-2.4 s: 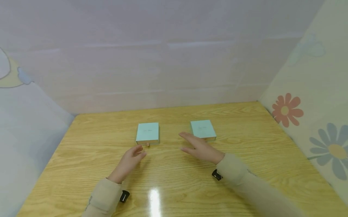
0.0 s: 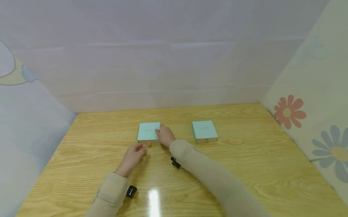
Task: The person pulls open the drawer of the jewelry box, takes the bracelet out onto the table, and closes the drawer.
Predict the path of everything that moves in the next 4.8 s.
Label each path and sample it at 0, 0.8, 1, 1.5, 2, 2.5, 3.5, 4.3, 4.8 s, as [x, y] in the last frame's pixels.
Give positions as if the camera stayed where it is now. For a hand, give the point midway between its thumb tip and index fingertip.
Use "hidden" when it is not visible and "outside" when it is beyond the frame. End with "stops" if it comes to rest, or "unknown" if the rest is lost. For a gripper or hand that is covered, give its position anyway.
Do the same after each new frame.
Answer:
left hand: [147, 147] [148, 146] [148, 146] [153, 145] [155, 145] [155, 144] [154, 146] [154, 148] [154, 149]

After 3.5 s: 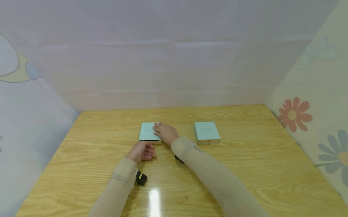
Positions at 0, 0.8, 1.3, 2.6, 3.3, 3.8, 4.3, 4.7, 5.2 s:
left hand: [156, 146] [155, 148] [155, 149] [155, 152] [155, 153] [155, 155] stops

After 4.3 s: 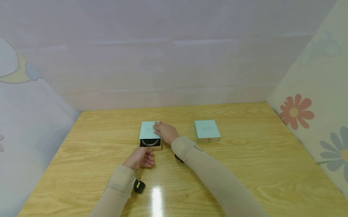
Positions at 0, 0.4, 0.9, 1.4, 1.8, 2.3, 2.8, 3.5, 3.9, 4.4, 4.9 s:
left hand: [155, 154] [155, 156] [155, 156] [155, 156] [155, 157] [155, 157] [155, 158] [155, 159] stops

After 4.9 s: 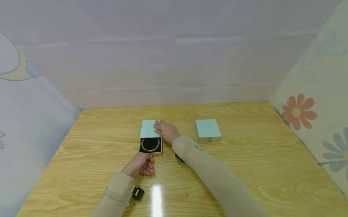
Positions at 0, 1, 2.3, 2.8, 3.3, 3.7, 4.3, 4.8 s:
left hand: [155, 160] [155, 163] [155, 165] [156, 166] [152, 165] [155, 151] [160, 150] [162, 154]

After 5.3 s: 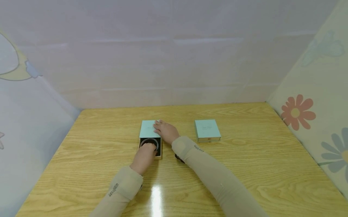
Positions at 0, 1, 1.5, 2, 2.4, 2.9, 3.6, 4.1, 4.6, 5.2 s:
pale purple bangle bracelet: [150, 146] [150, 145] [148, 143] [144, 141] [144, 143] [146, 143] [147, 142] [144, 141] [140, 140] [134, 141]
left hand: [160, 154] [154, 154] [151, 149] [146, 142] [144, 141] [143, 140] [142, 141] [140, 141] [135, 141] [130, 141]

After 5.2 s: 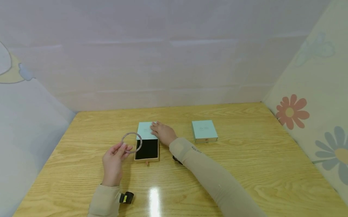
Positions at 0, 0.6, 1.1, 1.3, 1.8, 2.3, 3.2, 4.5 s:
pale purple bangle bracelet: [132, 143] [127, 143] [125, 145] [124, 145] [123, 146] [124, 149] [122, 151] [122, 153]
left hand: [127, 144] [122, 145] [120, 146] [119, 147] [118, 148] [118, 150] [118, 151] [117, 153]

